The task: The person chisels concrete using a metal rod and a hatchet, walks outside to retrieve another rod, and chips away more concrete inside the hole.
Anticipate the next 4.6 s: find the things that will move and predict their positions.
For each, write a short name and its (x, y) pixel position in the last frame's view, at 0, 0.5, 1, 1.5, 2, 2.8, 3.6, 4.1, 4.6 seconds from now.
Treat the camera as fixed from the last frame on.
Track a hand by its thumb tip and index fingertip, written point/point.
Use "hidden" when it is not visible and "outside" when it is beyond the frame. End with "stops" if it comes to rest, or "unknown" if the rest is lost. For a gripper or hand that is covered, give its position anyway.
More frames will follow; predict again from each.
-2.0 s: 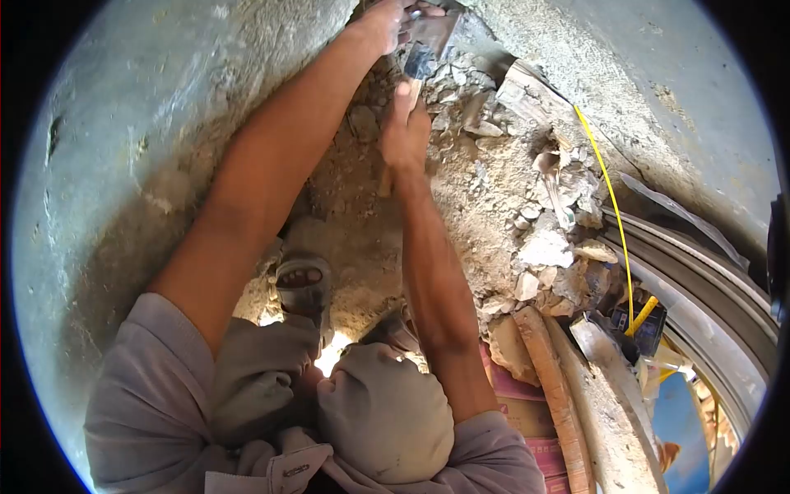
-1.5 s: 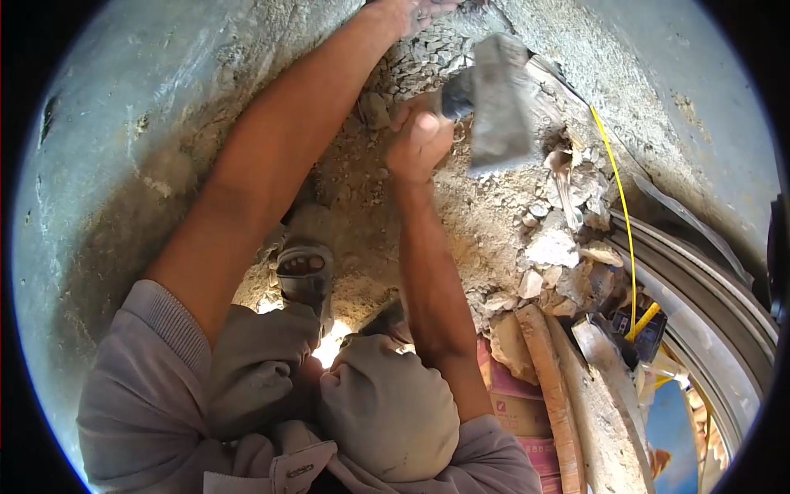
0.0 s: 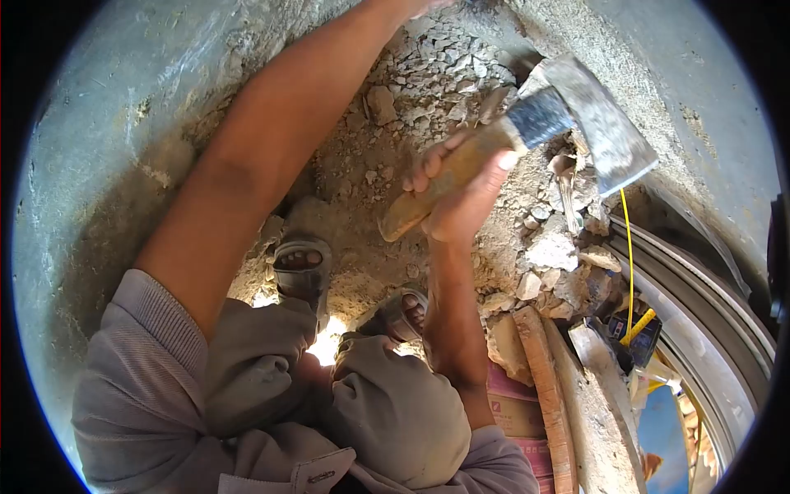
hatchet with taped wooden handle: (531, 123) (556, 153) (551, 168) (558, 184) (543, 177) (479, 114) (450, 80) (436, 58) (416, 179)
metal chisel rod: hidden hidden hidden (462, 54) (442, 32) (438, 19) (434, 17) (439, 16) (441, 16)
left hand: outside (474, 18)/(461, 23) (465, 16)/(452, 10) (468, 67)/(470, 74) (443, 32)/(459, 44) (439, 22)/(450, 31) outside/(446, 5) outside/(450, 4) outside/(450, 7)
right hand: (514, 157)/(446, 143) (553, 193)/(481, 170) (541, 208)/(474, 189) (546, 217)/(493, 200) (512, 202)/(506, 158) (477, 141)/(501, 132) (451, 107)/(485, 74) (450, 102)/(488, 86) (438, 150)/(461, 122)

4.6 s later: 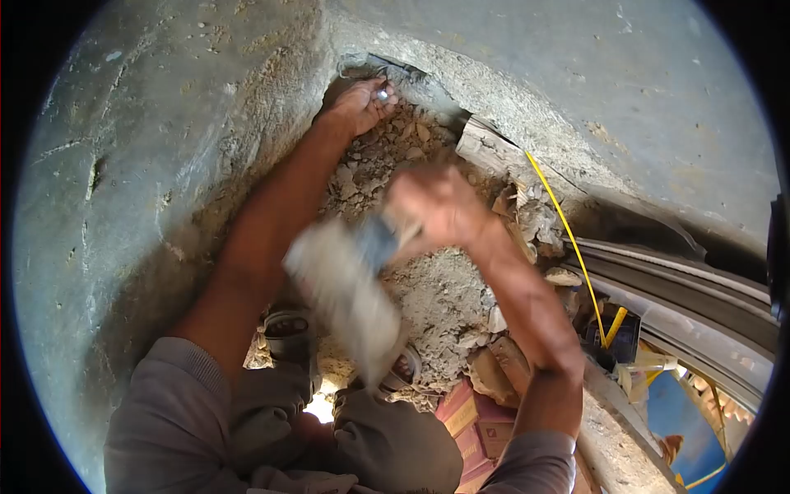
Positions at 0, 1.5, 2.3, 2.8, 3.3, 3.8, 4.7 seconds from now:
hatchet with taped wooden handle: (373, 243) (423, 124) (380, 173) (405, 145) (353, 164) (394, 146) (369, 207)
right hand: (385, 218)/(402, 191) (421, 163)/(443, 171) (403, 203)/(428, 174) (402, 197)/(422, 171) (388, 189)/(418, 185) (399, 186)/(424, 179) (393, 199)/(414, 170)

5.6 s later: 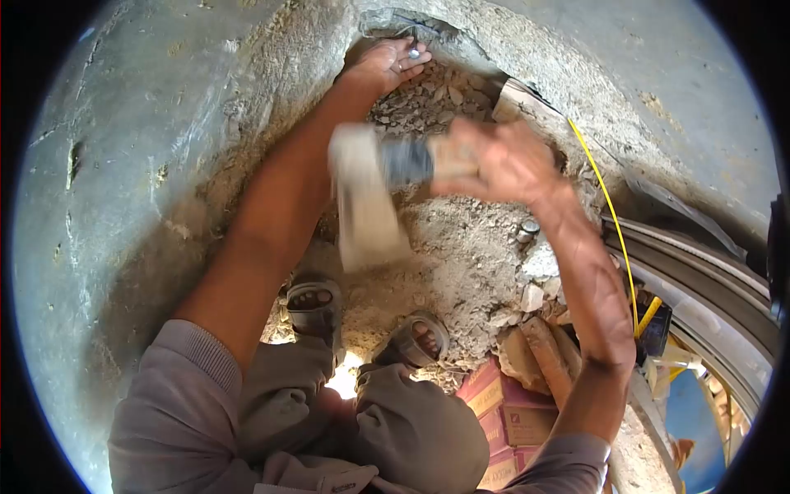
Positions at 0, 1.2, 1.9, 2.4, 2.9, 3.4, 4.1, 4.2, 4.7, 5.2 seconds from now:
hatchet with taped wooden handle: (409, 162) (436, 123) (441, 170) (453, 157) (442, 160) (430, 94) (421, 104) (420, 92) (353, 208) (429, 92)
metal chisel rod: (413, 52) hidden (426, 67) (419, 68) (416, 66) (414, 48) (415, 53) (416, 52) (408, 61) (418, 52)
left hand: (409, 40)/(416, 43) (408, 44)/(415, 52) (422, 80)/(437, 82) (416, 80)/(423, 84) (413, 65)/(427, 72) (404, 49)/(416, 53) (410, 45)/(417, 49) (410, 41)/(418, 45) (408, 46)/(417, 50) (418, 44)/(424, 52)
right hand: (444, 169)/(467, 136) (440, 171)/(471, 168) (428, 200)/(437, 188) (448, 199)/(472, 170) (448, 196)/(467, 164) (442, 125)/(468, 122) (424, 152)/(450, 134) (434, 132)/(462, 128) (394, 191)/(422, 151) (441, 125)/(474, 112)

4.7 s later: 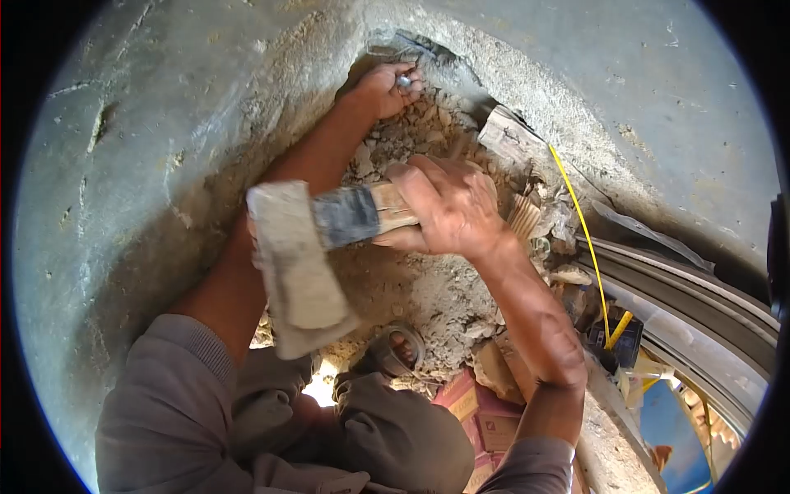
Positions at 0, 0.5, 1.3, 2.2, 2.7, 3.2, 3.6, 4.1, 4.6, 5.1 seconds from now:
hatchet with taped wooden handle: (348, 215) (424, 112) (353, 214) (339, 245) (446, 116) (384, 166) (351, 234) (448, 110) (372, 192) (421, 152)
right hand: (388, 202)/(415, 167) (433, 144)/(463, 135) (408, 200)/(429, 168) (392, 217)/(410, 172) (451, 158)/(473, 152) (421, 192)/(454, 163) (407, 201)/(427, 159) (449, 153)/(471, 163) (426, 183)/(447, 165) (424, 179)/(453, 181)

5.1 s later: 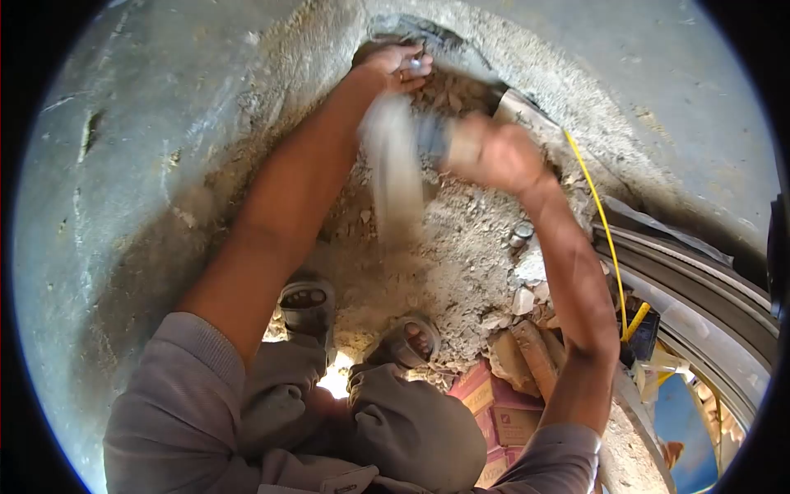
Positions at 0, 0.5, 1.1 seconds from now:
hatchet with taped wooden handle: (431, 138) (407, 112) (452, 97)
right hand: (435, 166)/(466, 168) (437, 148)/(470, 147) (444, 148)/(469, 137)

